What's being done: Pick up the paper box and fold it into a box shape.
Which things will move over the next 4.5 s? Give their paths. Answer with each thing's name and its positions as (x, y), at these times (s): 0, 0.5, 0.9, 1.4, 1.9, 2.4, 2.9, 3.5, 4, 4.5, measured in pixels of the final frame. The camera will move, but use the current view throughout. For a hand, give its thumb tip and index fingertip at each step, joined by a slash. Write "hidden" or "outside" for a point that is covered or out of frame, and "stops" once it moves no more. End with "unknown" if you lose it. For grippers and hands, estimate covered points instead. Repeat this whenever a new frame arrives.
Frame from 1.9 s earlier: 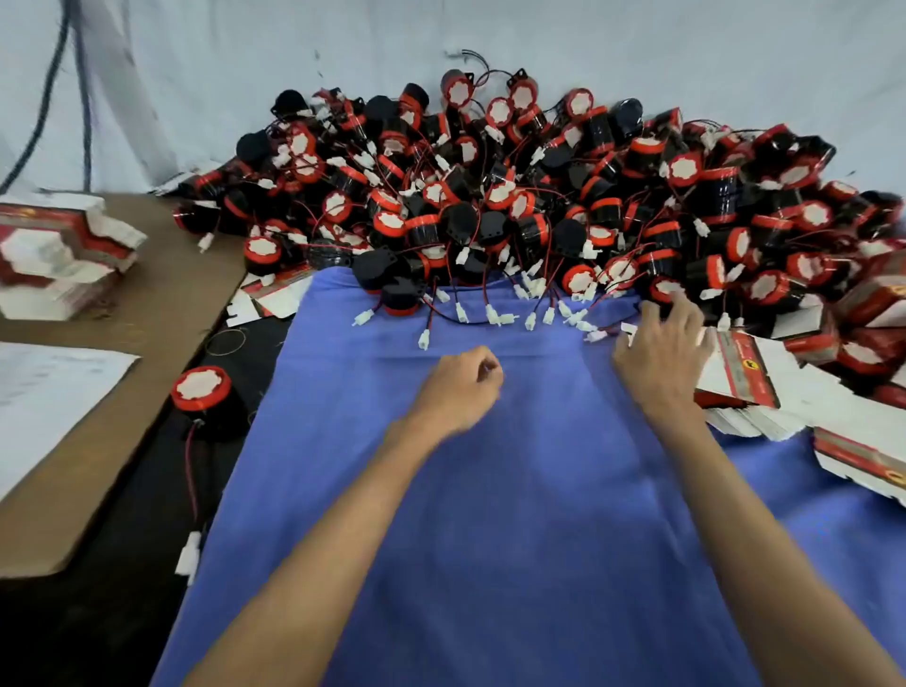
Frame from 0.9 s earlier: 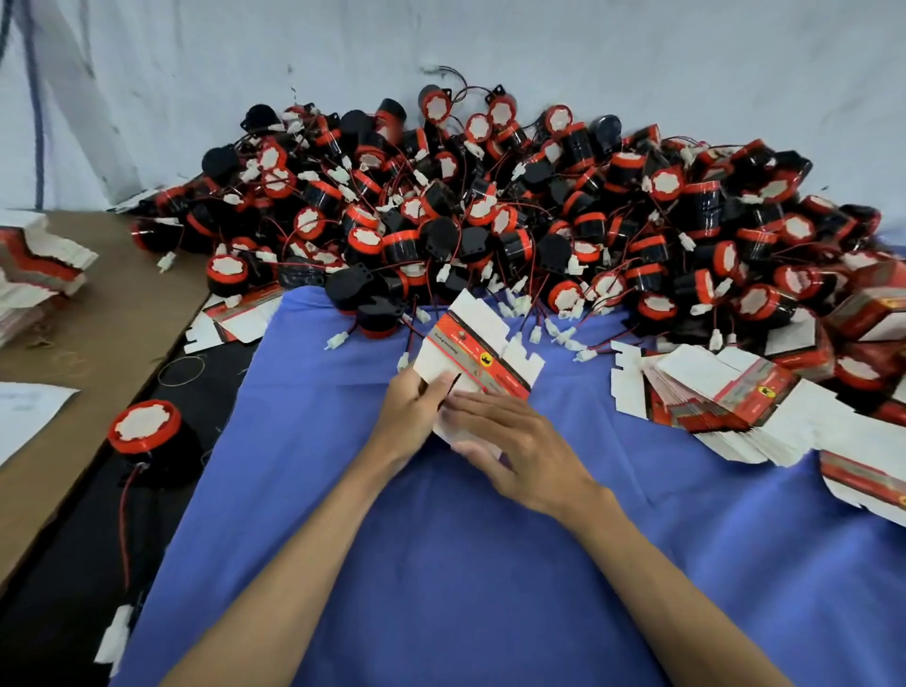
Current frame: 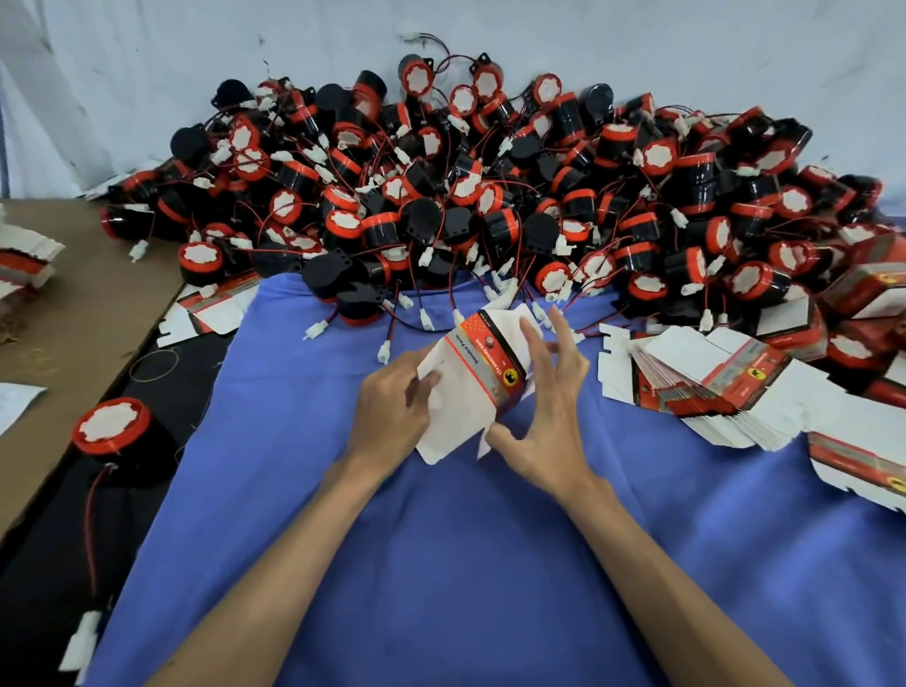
red and white paper box: (477, 375) (469, 380) (483, 361) (443, 373) (475, 402) (490, 398) (507, 399) (496, 383) (498, 403) (481, 434)
left hand: (433, 365)/(437, 349) (425, 362)/(407, 339) (497, 412)/(456, 327) (474, 385)/(442, 335) (507, 415)/(474, 387) (513, 410)/(470, 316) (532, 459)/(472, 331) (540, 437)/(445, 338) (536, 449)/(478, 324) (472, 382)/(480, 360)
right hand: (487, 410)/(516, 319) (501, 370)/(507, 372) (504, 393)/(495, 351) (513, 388)/(507, 361) (502, 409)/(497, 348) (528, 393)/(466, 386) (511, 414)/(508, 414) (516, 400)/(510, 373) (526, 415)/(522, 329) (521, 406)/(512, 360)

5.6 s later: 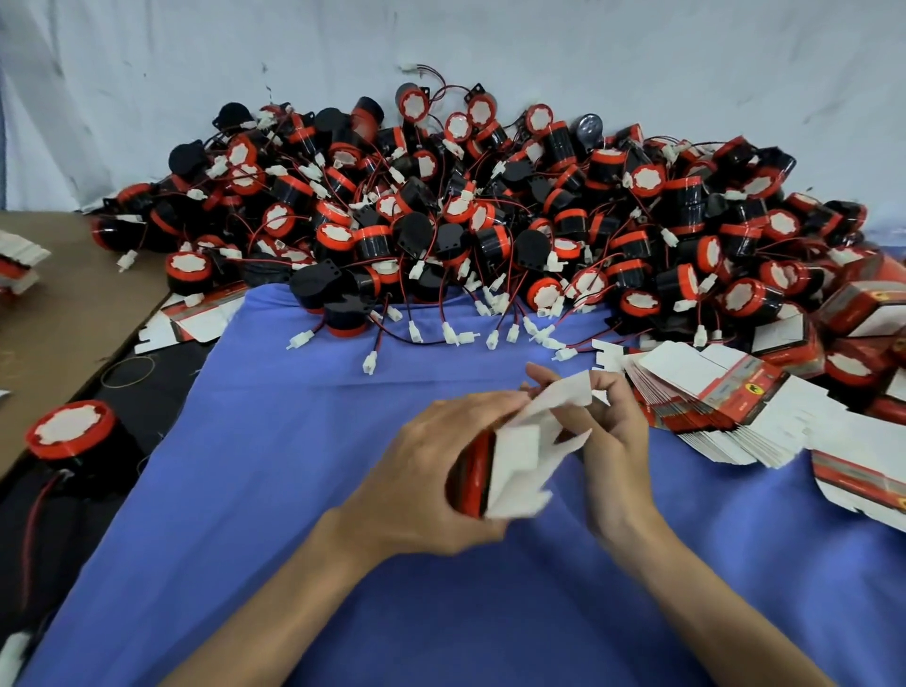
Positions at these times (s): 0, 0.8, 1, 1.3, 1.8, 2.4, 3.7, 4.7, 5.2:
red and white paper box: (512, 456) (478, 433) (475, 436) (479, 437) (483, 446) (496, 446) (487, 446) (496, 445) (492, 431)
left hand: (526, 497)/(526, 393) (435, 399)/(435, 378) (434, 404)/(445, 376) (449, 409)/(457, 389) (443, 416)/(457, 375) (461, 398)/(482, 359) (477, 425)/(483, 405) (473, 444)/(488, 377) (504, 419)/(486, 414)
right hand: (546, 402)/(564, 396) (507, 433)/(499, 390) (539, 410)/(495, 384) (529, 413)/(522, 394) (508, 435)/(535, 427) (539, 424)/(499, 379) (502, 429)/(487, 409) (500, 450)/(501, 395) (527, 425)/(512, 393)

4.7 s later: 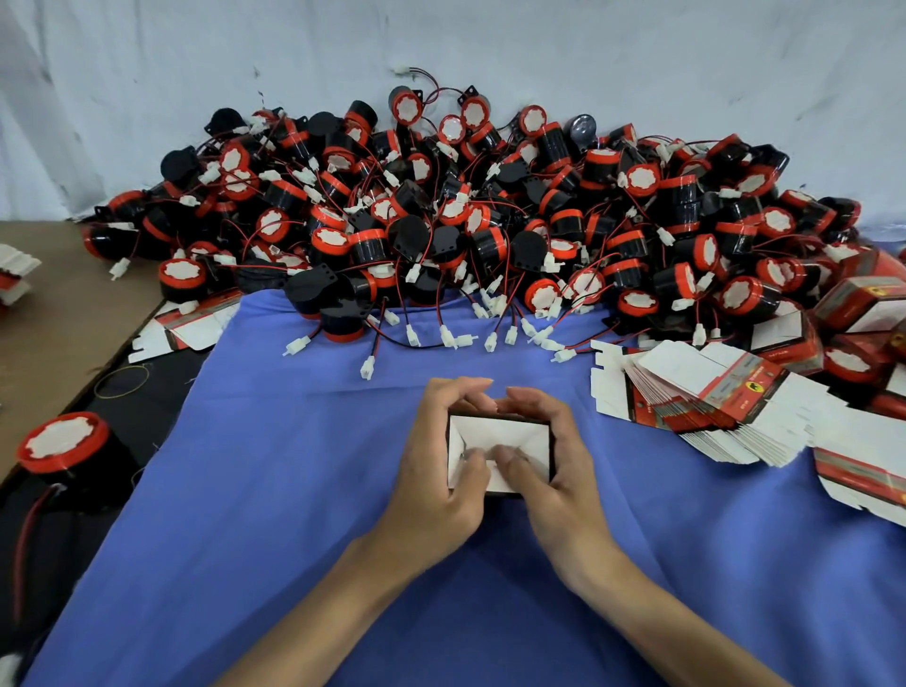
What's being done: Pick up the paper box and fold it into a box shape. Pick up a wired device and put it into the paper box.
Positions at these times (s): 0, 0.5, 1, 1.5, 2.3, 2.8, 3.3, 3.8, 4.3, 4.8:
red and white paper box: (498, 450) (494, 436) (486, 432) (481, 408) (449, 405) (460, 401) (456, 391) stops
black and red wired buzzer: (341, 319) (341, 319) (341, 319) (341, 319) (341, 319) (341, 319) (331, 330) (530, 181) (484, 417) (485, 447)
left hand: (474, 449)/(488, 381) (505, 423)/(486, 418) (499, 407)/(477, 374) (490, 465)/(470, 347) (466, 460)/(461, 378) (465, 456)/(462, 379) (444, 451)/(442, 418) (432, 392)/(392, 321) (501, 442)/(416, 337) (490, 466)/(471, 381)
right hand: (501, 454)/(501, 398) (528, 428)/(512, 396) (485, 461)/(492, 395) (494, 446)/(472, 438) (480, 458)/(473, 466) (453, 290)/(434, 303) (325, 322)/(315, 289) (491, 217)/(541, 173) (484, 453)/(505, 375) (515, 411)/(449, 422)

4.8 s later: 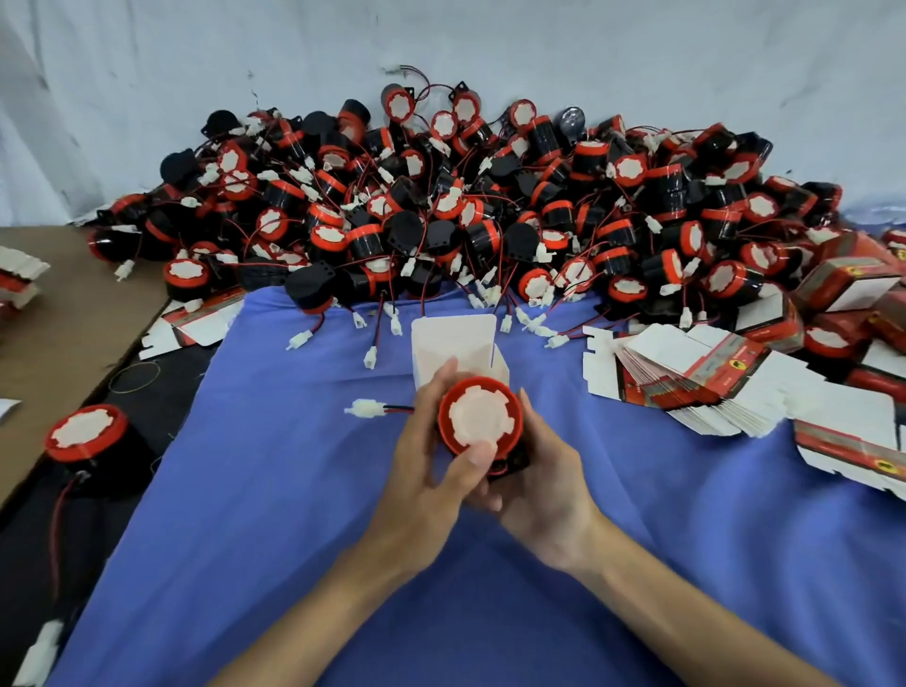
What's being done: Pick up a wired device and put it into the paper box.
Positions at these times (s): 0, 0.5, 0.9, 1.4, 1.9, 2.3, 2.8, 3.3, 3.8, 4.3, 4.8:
red and white paper box: (456, 365) (456, 365) (456, 365) (456, 365) (456, 365) (456, 365) (448, 398) (443, 399) (441, 396) (447, 387) (453, 397)
black and red wired buzzer: (481, 422) (483, 461) (487, 465) (484, 480) (457, 376) (445, 367) (461, 360) (450, 368) (453, 368) (452, 380) (458, 373)
left hand: (486, 437)/(467, 363) (534, 491)/(492, 404) (527, 496)/(494, 418) (504, 528)/(507, 438) (478, 414)/(476, 349) (468, 397)/(455, 344) (450, 387)/(437, 329) (440, 405)/(423, 326) (421, 390)/(412, 327) (418, 406)/(437, 331) (476, 425)/(423, 370)
right hand: (508, 389)/(448, 400) (470, 416)/(454, 451) (488, 390)/(449, 448) (452, 567)/(431, 391) (442, 423)/(427, 329) (451, 432)/(417, 322) (442, 391)/(433, 318) (440, 396)/(421, 319) (433, 397)/(422, 335) (436, 411)/(419, 365) (448, 398)/(425, 338)

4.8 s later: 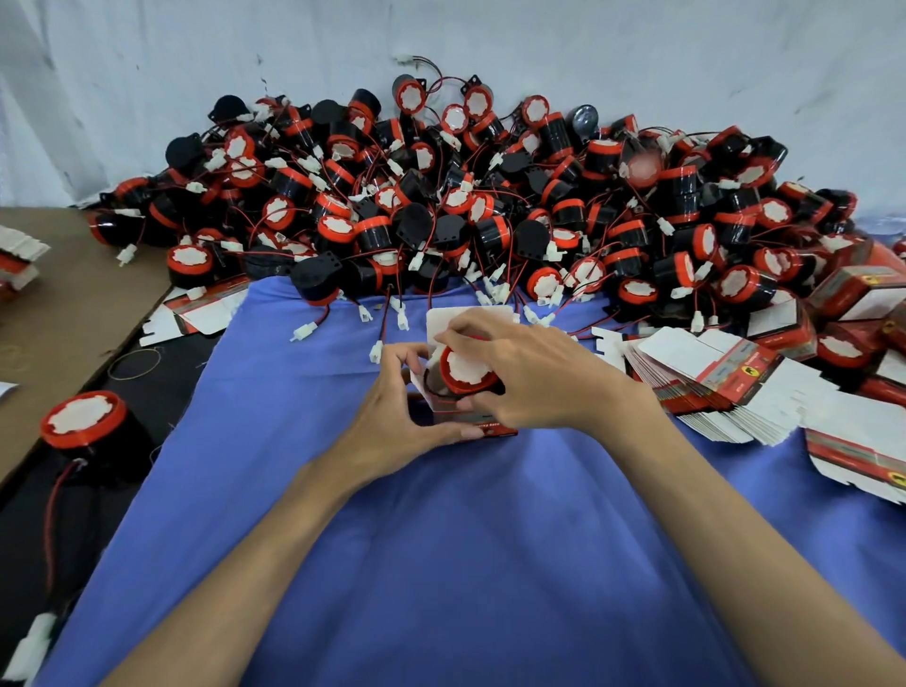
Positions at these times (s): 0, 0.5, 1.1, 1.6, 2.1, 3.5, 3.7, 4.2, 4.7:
black and red wired buzzer: (467, 370) (455, 384) (454, 385) (446, 394) (461, 381) hidden hidden hidden hidden
left hand: (485, 423)/(432, 366) (469, 419)/(426, 367) (464, 413)/(423, 363) (464, 416)/(438, 333) (455, 407)/(442, 326) (439, 367)/(457, 358) (444, 371)/(456, 360) (446, 391)/(460, 366) (444, 397)/(454, 370)
right hand: (457, 395)/(434, 332) (463, 403)/(417, 358) (474, 385)/(464, 379) (460, 392)/(427, 379) (512, 357)/(502, 335) (487, 370)/(475, 358) (485, 376)/(477, 360) (489, 385)/(482, 355) (488, 399)/(481, 372)

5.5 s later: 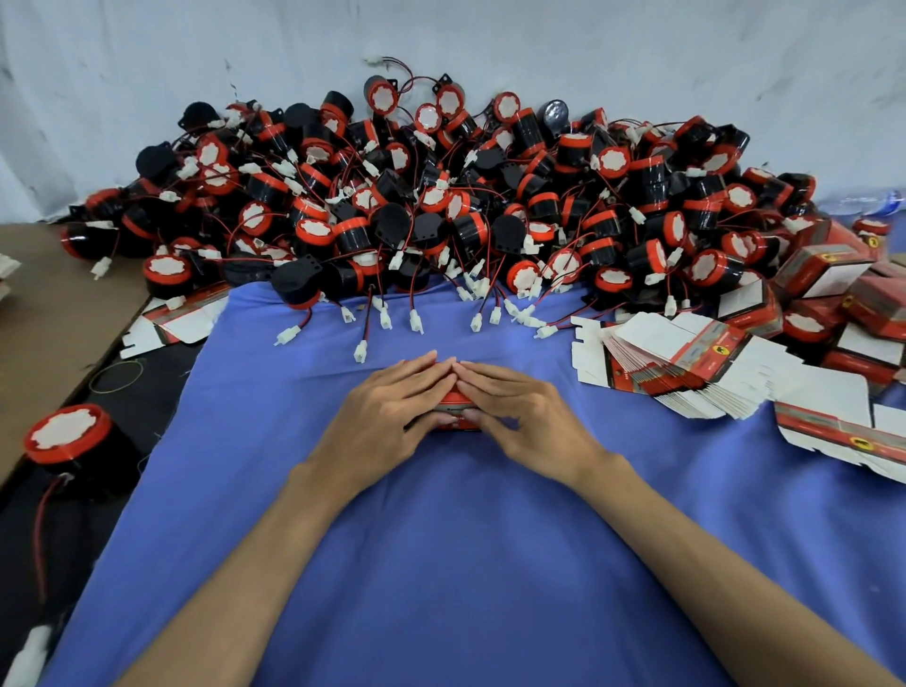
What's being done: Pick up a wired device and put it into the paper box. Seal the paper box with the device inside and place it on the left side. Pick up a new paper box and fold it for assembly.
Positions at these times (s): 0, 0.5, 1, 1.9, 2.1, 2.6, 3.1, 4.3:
red and white paper box: (456, 405) (216, 360) stops
red and white paper box: (684, 346) (684, 346) (654, 336) (467, 378) (450, 370) (444, 368) (432, 388) (435, 386)
left hand: (441, 410)/(446, 371) (359, 376)/(380, 358) (415, 396)/(427, 391) (421, 365)/(417, 354) (425, 360)/(401, 335) (445, 371)/(407, 354) (410, 350)/(430, 371) (437, 379)/(410, 325)
right hand: (467, 408)/(456, 373) (577, 333)/(605, 292) (605, 316)/(580, 294) (505, 357)/(492, 352) (499, 346)/(457, 357) (499, 349)/(443, 351) (451, 376)/(424, 356) (455, 413)/(442, 339)

